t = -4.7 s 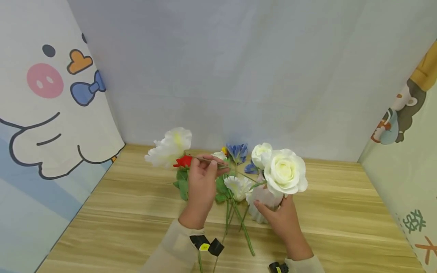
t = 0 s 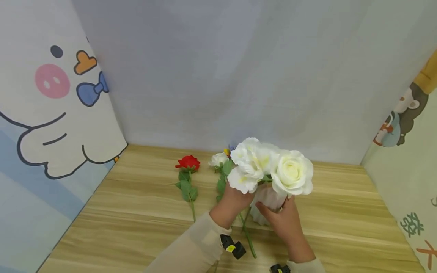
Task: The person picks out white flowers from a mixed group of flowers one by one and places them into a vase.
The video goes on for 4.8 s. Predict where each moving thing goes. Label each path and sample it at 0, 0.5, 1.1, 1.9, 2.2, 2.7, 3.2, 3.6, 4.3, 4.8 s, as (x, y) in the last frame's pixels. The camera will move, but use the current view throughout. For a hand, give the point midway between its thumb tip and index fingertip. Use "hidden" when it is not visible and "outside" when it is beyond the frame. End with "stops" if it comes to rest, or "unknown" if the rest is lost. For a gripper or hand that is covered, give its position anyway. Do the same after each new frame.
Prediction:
single white rose with leafy stem: (223, 174) (223, 174) (223, 174) (223, 174) (223, 174) (229, 187) (228, 186) (224, 185) (198, 189) (183, 190)

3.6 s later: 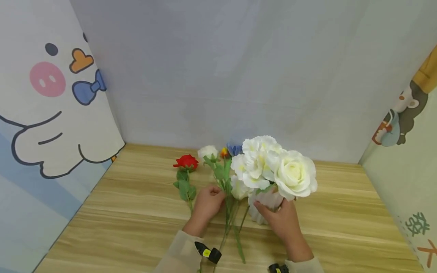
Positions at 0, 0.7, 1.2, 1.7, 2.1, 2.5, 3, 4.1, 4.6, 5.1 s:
single white rose with leafy stem: (221, 177) (199, 169) (183, 168) (162, 179) (159, 184) (162, 187) (184, 165) (242, 126) (259, 124) (262, 130)
left hand: (222, 190) (218, 176) (206, 171) (195, 172) (198, 175) (202, 175) (221, 163) (252, 150) (263, 161) (256, 158)

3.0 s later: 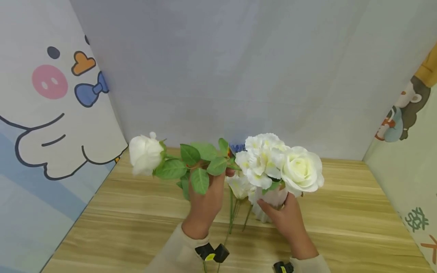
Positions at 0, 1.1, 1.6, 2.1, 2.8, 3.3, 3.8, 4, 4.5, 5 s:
single white rose with leafy stem: (188, 164) (245, 124) (261, 122) (263, 128) (266, 122) (265, 128) (264, 134) (264, 136) (263, 131) (263, 131)
left hand: (224, 161) (254, 148) (265, 159) (259, 157) (262, 134) unknown

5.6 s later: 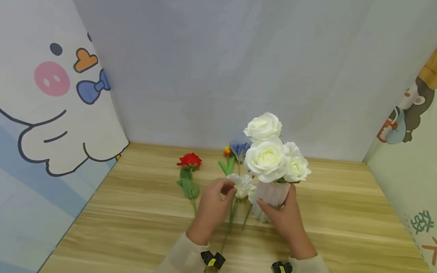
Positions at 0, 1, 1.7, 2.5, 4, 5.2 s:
white iris with ruffled petals: (241, 187) (239, 185) (224, 164) (184, 171) (253, 175) (279, 182)
left hand: (232, 185) (230, 202) (223, 182) (218, 178) (256, 171) (270, 171)

